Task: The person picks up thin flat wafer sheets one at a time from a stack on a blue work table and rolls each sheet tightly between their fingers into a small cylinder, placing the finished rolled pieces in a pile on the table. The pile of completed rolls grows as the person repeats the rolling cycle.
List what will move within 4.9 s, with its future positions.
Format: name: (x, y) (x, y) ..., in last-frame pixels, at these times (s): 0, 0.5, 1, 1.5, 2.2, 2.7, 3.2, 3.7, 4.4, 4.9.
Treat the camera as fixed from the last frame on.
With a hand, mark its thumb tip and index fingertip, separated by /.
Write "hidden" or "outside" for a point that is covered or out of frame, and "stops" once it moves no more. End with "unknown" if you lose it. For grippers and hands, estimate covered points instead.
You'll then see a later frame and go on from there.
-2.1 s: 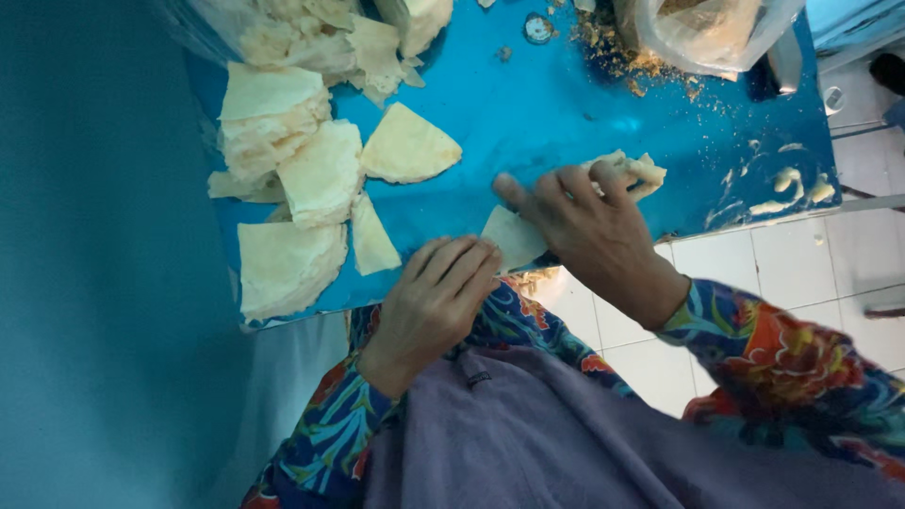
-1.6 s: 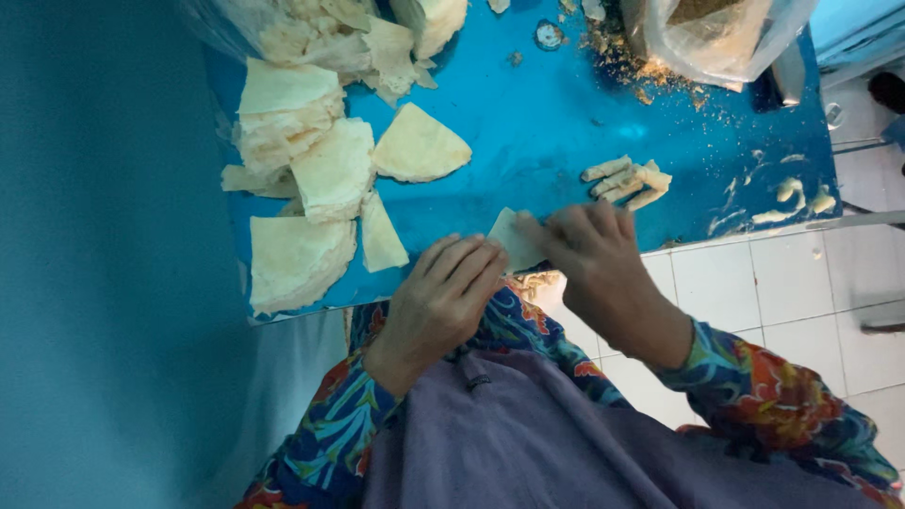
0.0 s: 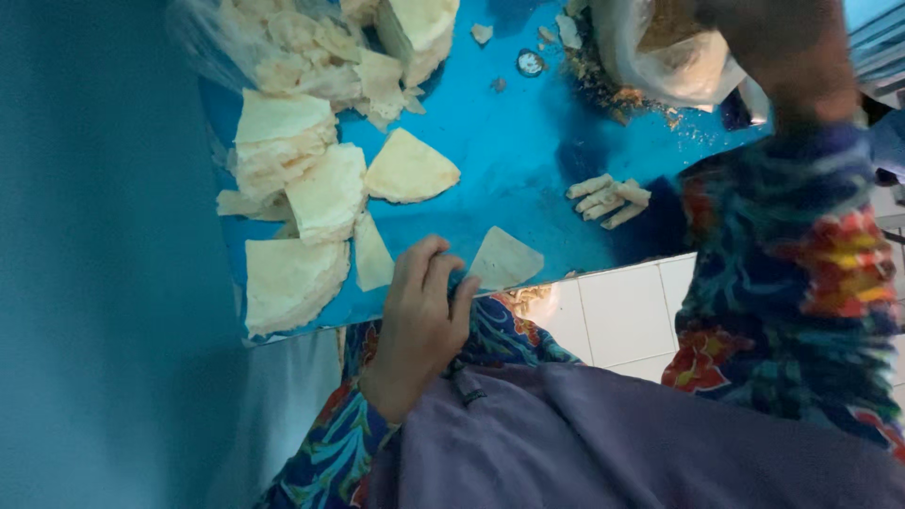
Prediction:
thin wafer sheet (rolled into a cylinder): (503, 260) (489, 249) (499, 260) (488, 253) (493, 247) (490, 239) (494, 238) (498, 240) (490, 227) (595, 157)
left hand: (474, 281)/(458, 264) (469, 274)/(456, 266) (476, 280)/(467, 278) (474, 310)/(485, 270) (481, 274)/(486, 254) (481, 273)/(483, 254) (485, 251)/(479, 245) (487, 264)/(487, 248) (484, 243)/(458, 183) (399, 189)/(403, 175)
right hand: (699, 50)/outside (522, 278)/(492, 253) (550, 260)/(521, 245) (530, 278)/(516, 245) (509, 269)/(488, 205) (515, 264)/(502, 217) (514, 257)/(497, 197) (523, 255)/(510, 198) (547, 251)/(508, 196) (599, 168)/(614, 113)

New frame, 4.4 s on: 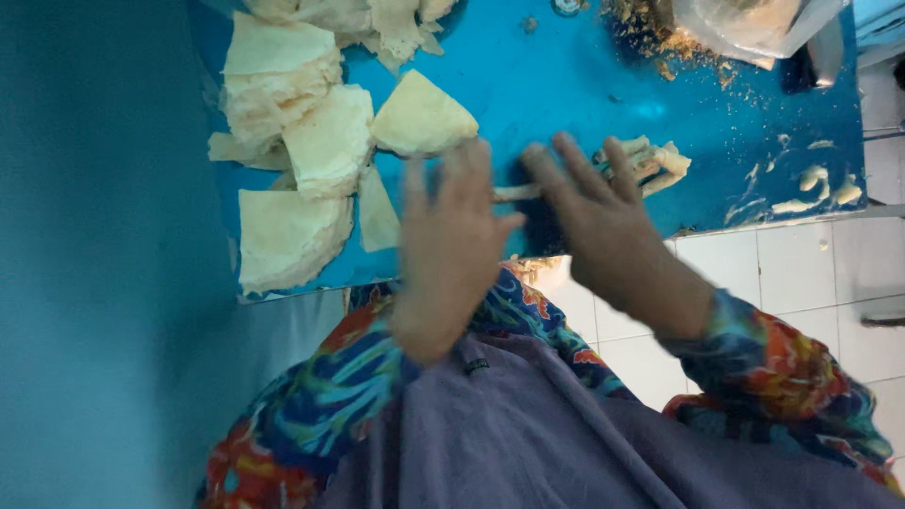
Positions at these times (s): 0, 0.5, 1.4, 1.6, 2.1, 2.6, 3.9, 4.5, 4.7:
thin wafer sheet (rolled into a cylinder): (515, 192) (639, 117) hidden hidden (638, 126) stops
thin wafer sheet (rolled into a cylinder): hidden hidden (521, 164) (545, 229) (571, 142) (605, 26) (541, 240) (578, 204) (608, 156)
thin translucent wafer sheet: hidden hidden hidden hidden hidden hidden (536, 222) (440, 195) (435, 191)
left hand: (506, 210)/(481, 140) (414, 144)/(420, 127) (504, 160)/(501, 128) (493, 186)/(492, 155) (441, 198)/(439, 175) (445, 196)/(451, 181) (517, 222)/(521, 205) (415, 174)/(427, 152) (391, 158)/(412, 115)
right hand: (575, 223)/(538, 157) (645, 129)/(672, 62) (542, 149)/(548, 54) (574, 227)/(546, 145) (575, 235)/(521, 183) (592, 85)/outside (562, 218)/(555, 147) (606, 170)/(600, 117) (643, 159)/(684, 95)

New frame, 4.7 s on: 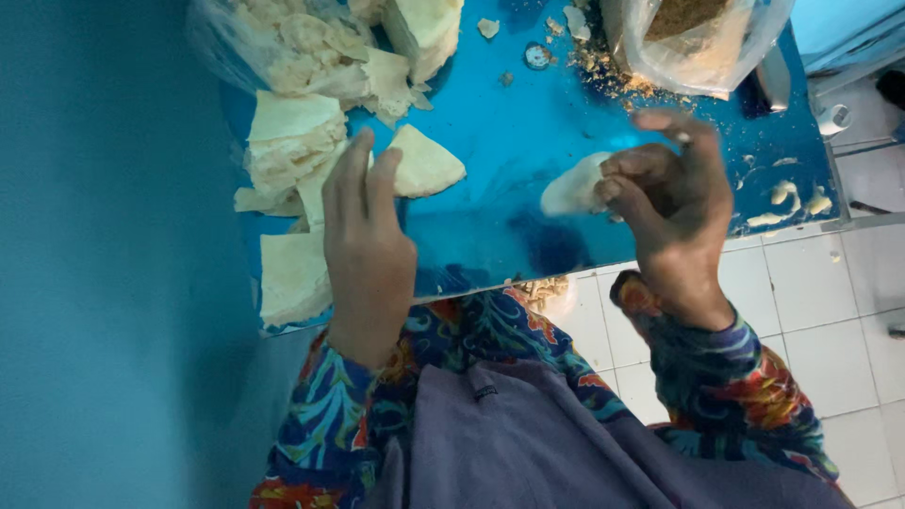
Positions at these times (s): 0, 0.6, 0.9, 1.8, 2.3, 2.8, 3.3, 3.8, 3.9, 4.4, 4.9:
thin wafer sheet (rolled into a cylinder): (577, 187) (530, 219) (530, 219) (518, 229) stops
left hand: (385, 201)/(401, 164) (470, 245)/(477, 217) (510, 274)/(510, 244) (484, 283)/(503, 254) (483, 286)/(502, 254) (490, 286)/(500, 256) (497, 284)/(505, 256) (483, 268)/(483, 246) (479, 259)/(475, 242) (487, 247)/(472, 243) (483, 250)/(473, 246)
right hand: (605, 188)/(633, 132) (794, 241)/(760, 200) (790, 263)/(746, 230) (549, 213)/(511, 180) (552, 211)/(516, 194) (545, 232)/(509, 211) outside (647, 5)/outside outside (550, 219)/(543, 195) (590, 240)/(557, 221)

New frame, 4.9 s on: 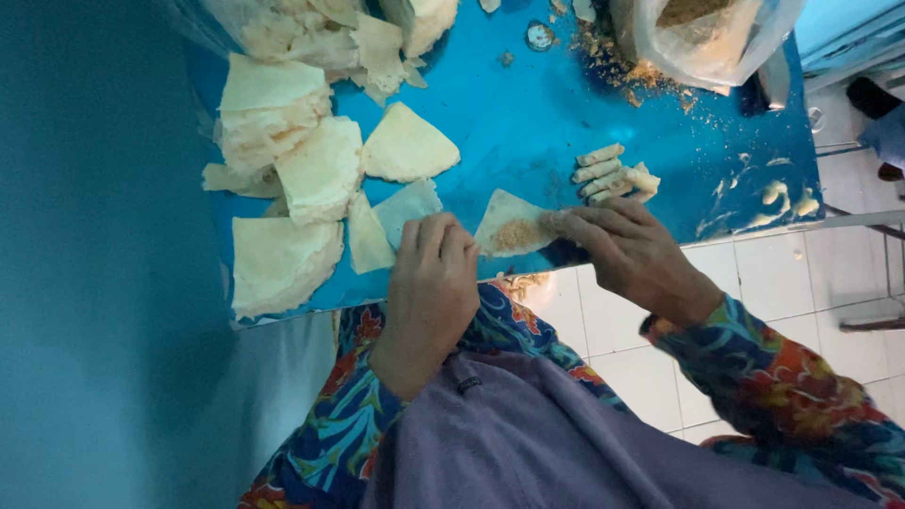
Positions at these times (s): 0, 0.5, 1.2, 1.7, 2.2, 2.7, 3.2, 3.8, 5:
thin wafer sheet (rolled into a cylinder): (512, 226) (515, 223) (513, 224) (513, 218) (509, 209) (518, 221) (513, 203) (509, 202) hidden
thin translucent wafer sheet: (407, 208) (407, 208) (407, 208) (407, 208) (407, 208) (407, 208) (407, 208) (407, 208) (499, 197)
left hand: (477, 246)/(466, 242) (490, 258)/(497, 240) (500, 262)/(500, 239) (496, 260)/(504, 231) (506, 247)/(515, 217) (512, 219)/(509, 218) (503, 236)/(505, 225) (492, 240)/(495, 217) (469, 199)/(470, 191)
right hand: (584, 238)/(554, 219) (575, 240)/(542, 210) (557, 235)/(535, 203) (539, 269)/(530, 221) (528, 230)/(509, 176) (534, 223)/(524, 156) (533, 228)/(529, 178) (530, 237)/(522, 173) (654, 149)/(669, 82)

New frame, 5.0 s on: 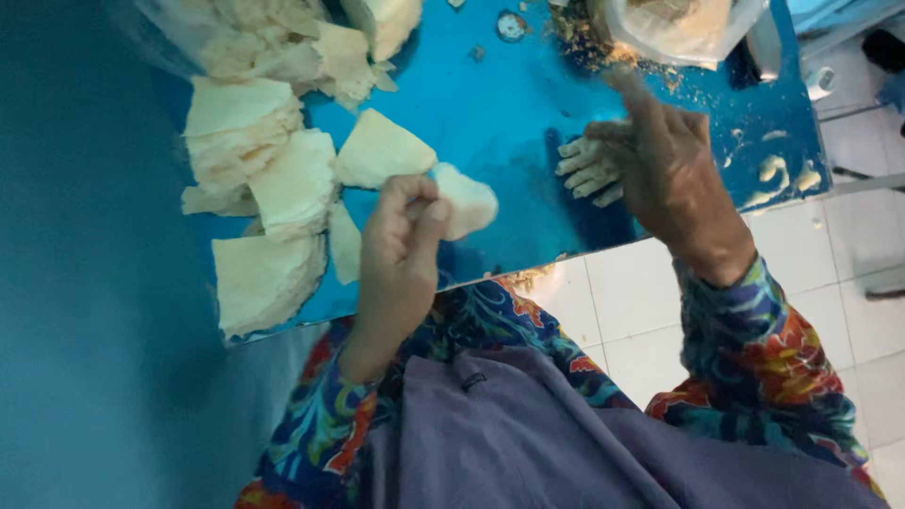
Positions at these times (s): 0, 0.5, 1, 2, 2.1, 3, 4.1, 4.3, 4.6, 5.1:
thin translucent wafer sheet: (462, 202) (501, 214) (506, 226) (493, 254) (500, 259) (488, 229) (484, 227) stops
left hand: (439, 204)/(441, 196) (490, 229)/(486, 185) (476, 223)/(481, 197) (498, 261)/(487, 197) (498, 255)/(493, 192) (459, 245)/(461, 237) (469, 258)/(462, 235) stops
right hand: (626, 138)/(630, 70) (535, 226)/(550, 128) (553, 222)/(542, 140) (520, 256)/(529, 150) (516, 256)/(525, 153) (507, 219)/(459, 181) (528, 222)/(483, 185) (532, 210)/(495, 173) (567, 226)/(521, 198) (727, 267)/(708, 260)

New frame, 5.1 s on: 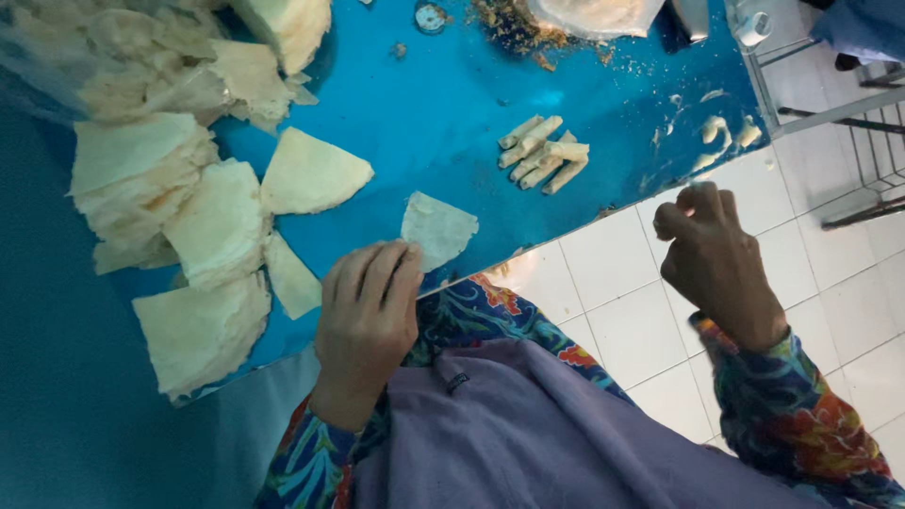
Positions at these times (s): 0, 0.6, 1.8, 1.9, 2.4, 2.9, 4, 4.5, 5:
left hand: (419, 273)/(414, 249) (425, 274)/(422, 252) (412, 274)/(394, 253) (409, 270)/(384, 249) (409, 261)/(388, 258) (413, 260)/(399, 261) (440, 263)/(440, 247) (441, 276)/(425, 249) (437, 270)/(438, 245)
right hand: (682, 238)/(663, 234) (665, 264)/(646, 255) outside outside (440, 242)/(440, 216) (505, 229)/(470, 217) (463, 267)/(429, 210) (465, 261)/(441, 214) (458, 249)/(440, 221)

